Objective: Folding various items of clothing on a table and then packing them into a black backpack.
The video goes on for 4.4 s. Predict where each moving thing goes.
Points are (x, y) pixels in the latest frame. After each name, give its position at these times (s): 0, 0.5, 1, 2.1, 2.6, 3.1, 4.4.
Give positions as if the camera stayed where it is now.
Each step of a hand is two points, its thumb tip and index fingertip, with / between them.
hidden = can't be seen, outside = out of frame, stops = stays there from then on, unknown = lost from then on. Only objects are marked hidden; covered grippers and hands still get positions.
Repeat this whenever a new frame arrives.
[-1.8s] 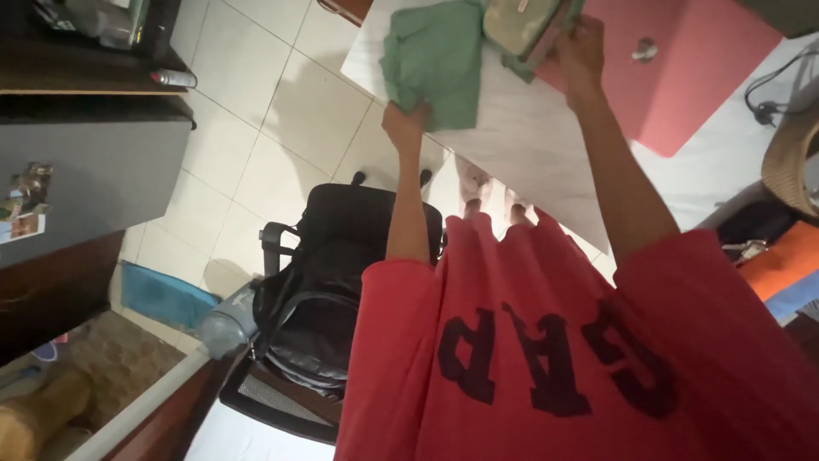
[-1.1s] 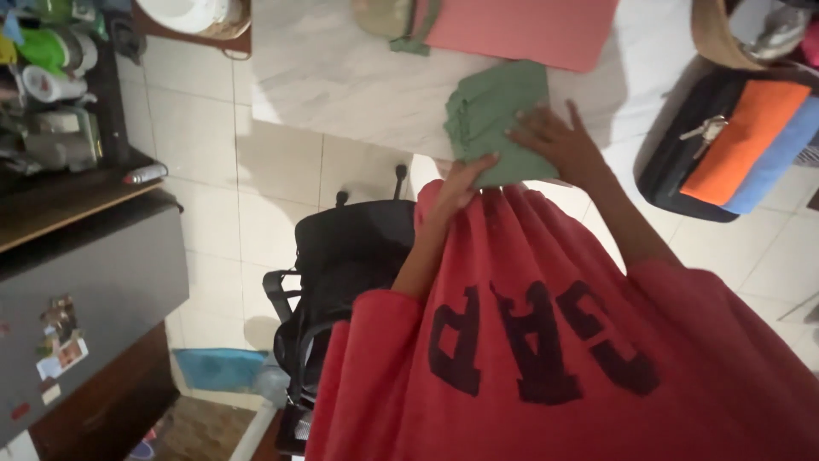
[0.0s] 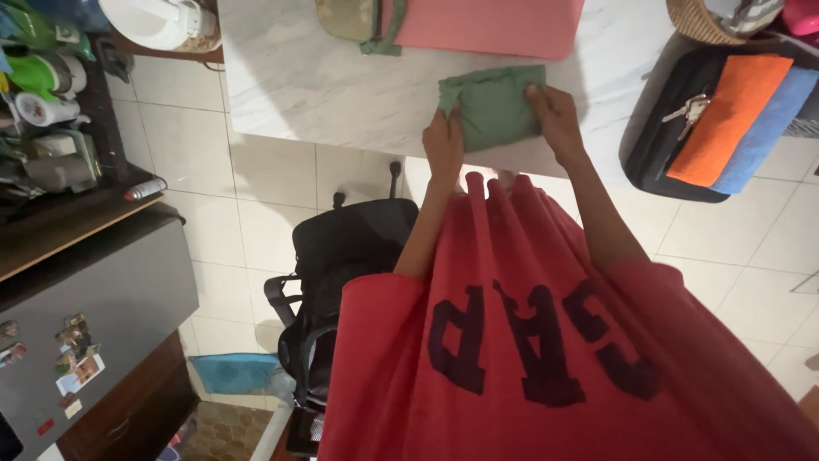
green cloth: (494, 109) (507, 104) (501, 108) (514, 97) (492, 103) (491, 103) (479, 107)
left hand: (452, 113)/(454, 124) (461, 93)/(459, 66) (484, 67)/(471, 35) (485, 102)/(476, 90) (457, 133)/(472, 128) (462, 134)/(456, 118) (455, 85)/(445, 104)
right hand: (530, 85)/(526, 108) (548, 91)/(536, 97) (550, 82)/(550, 78) (546, 108)/(540, 109) (529, 129)/(504, 123) (527, 123)/(525, 112) (499, 112)/(507, 84)

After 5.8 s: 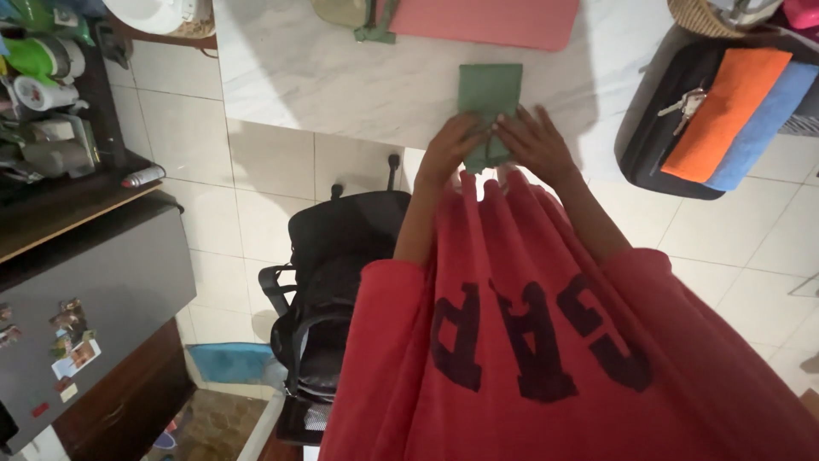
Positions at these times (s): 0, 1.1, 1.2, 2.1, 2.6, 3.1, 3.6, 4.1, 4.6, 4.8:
green cloth: (489, 108) (489, 89) (489, 91) (488, 77) (491, 87) (484, 94) (484, 94) (433, 129) (510, 121) (513, 118)
camouflage zip pouch: (347, 14) (347, 14) (347, 14) (347, 14) (347, 14) (347, 14) outside (384, 96) (460, 105) (477, 97)
left hand: (477, 136)/(483, 134) (471, 91)/(477, 101) (480, 90)/(471, 91) (498, 76)/(479, 79) (460, 66)/(483, 93) (434, 39)/(412, 31) (364, 3)/outside (407, 108)/(399, 102) (481, 115)/(486, 99) (491, 117)/(493, 101)
right hand: (504, 145)/(493, 127) (492, 99)/(500, 76) (489, 106)/(505, 86) (500, 50)/(495, 73) (508, 59)/(508, 87) (484, 73)/(475, 59) (488, 71)/(481, 57) (405, 124)/(424, 92) (492, 104)/(513, 104) (502, 97)/(508, 94)

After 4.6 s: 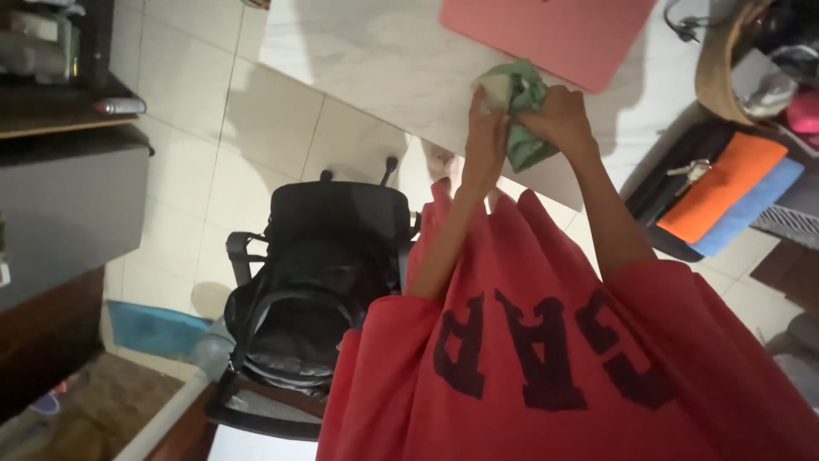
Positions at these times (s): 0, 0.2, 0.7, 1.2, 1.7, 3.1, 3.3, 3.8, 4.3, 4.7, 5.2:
green cloth: (527, 134) (530, 133) (530, 112) (534, 107) (517, 96) (525, 110) (518, 116) hidden hidden hidden hidden
camouflage zip pouch: (502, 92) (514, 93) (511, 87) (512, 89) (501, 90) (505, 103) (507, 105) (501, 100) (500, 93) (499, 99) (491, 106)
left hand: (504, 120)/(511, 108) (510, 126)/(515, 112) (503, 111)/(508, 114) (506, 117)/(491, 86) (491, 127)/(481, 92) (483, 104)/(477, 78) (484, 95)/(487, 69) (488, 97)/(488, 73) (481, 97)/(482, 75) (488, 95)/(484, 70) (482, 104)/(482, 77)
right hand: (516, 112)/(533, 120) (526, 110)/(531, 109) (514, 137)/(530, 80) (518, 116)/(530, 78) (508, 131)/(512, 128) (521, 103)/(508, 104) (507, 120)/(512, 124) (508, 132)/(514, 138) (502, 105)/(504, 114) (500, 108)/(499, 115) (499, 143)/(493, 139)

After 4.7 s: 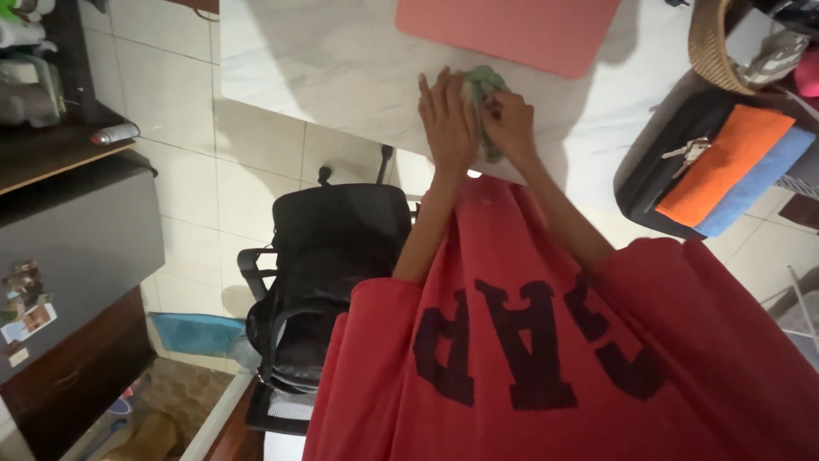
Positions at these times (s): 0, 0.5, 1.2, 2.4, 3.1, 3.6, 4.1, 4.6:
camouflage zip pouch: (476, 109) (471, 115) (471, 116) (460, 114) (469, 101) (411, 204) (367, 301) (324, 331)
black backpack: (305, 318) (305, 318) (305, 318) (305, 318) (305, 318) (305, 318) (305, 318) (342, 322)
left hand: (466, 101)/(458, 73) (462, 109)/(457, 81) (467, 108)/(460, 79) (486, 99)/(487, 71) (463, 93)/(441, 62) (410, 187)/(388, 194) (356, 340)/(346, 350) (393, 320)/(394, 315)
right hand: (483, 107)/(483, 114) (488, 140)/(481, 137) (485, 148)/(471, 142) (490, 114)/(482, 99) (479, 133)/(482, 105) (410, 249)/(402, 203) (375, 317)/(362, 294) (335, 342)/(315, 319)

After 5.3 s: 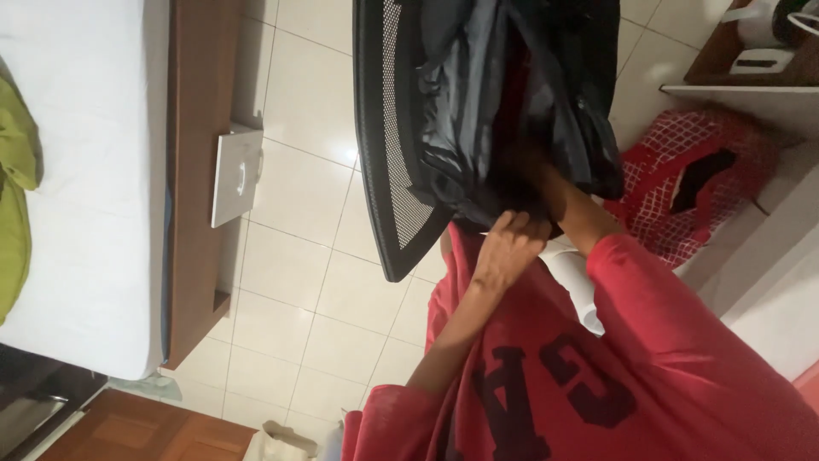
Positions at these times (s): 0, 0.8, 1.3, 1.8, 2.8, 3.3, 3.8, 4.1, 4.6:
black backpack: (512, 115) (554, 126) (614, 270) hidden hidden hidden hidden hidden hidden
left hand: (535, 234)/(539, 240) (573, 226)/(579, 212) (684, 339)/(705, 338) outside outside outside outside outside outside
right hand: (511, 154)/(520, 160) (585, 200)/(581, 175) (689, 436)/(690, 416) outside outside outside outside outside outside

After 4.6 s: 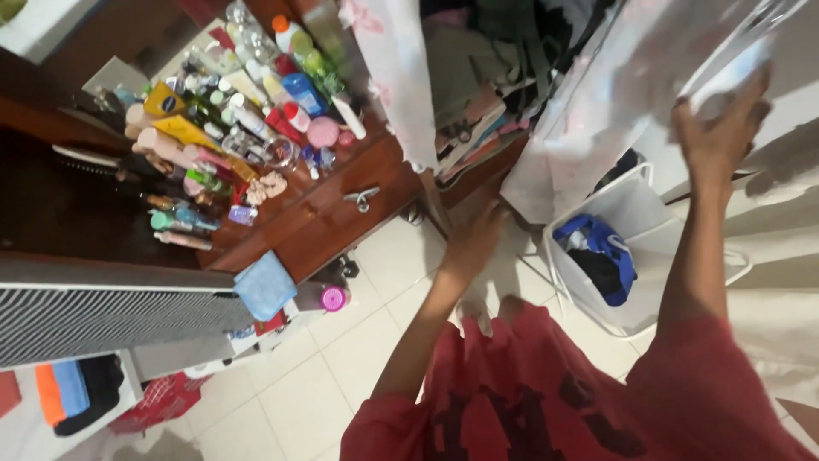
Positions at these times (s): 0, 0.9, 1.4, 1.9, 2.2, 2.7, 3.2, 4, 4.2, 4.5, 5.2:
white patterned curtain: (627, 109) (673, 41) (673, 41) (673, 41) (673, 41) (673, 41) (673, 41) hidden hidden hidden hidden
black garment: outside outside outside outside outside outside (468, 284) outside outside outside outside
left hand: (494, 224)/(503, 210) (519, 152)/(517, 132) (475, 95)/(456, 63) (465, 97)/(448, 63) (459, 104)/(443, 66) (466, 113)/(462, 109) (420, 257)/(478, 215) outside outside outside outside
right hand: (686, 102)/(772, 61) (503, 25)/(488, 25) outside outside outside outside (508, 242)/(477, 196) outside outside outside outside

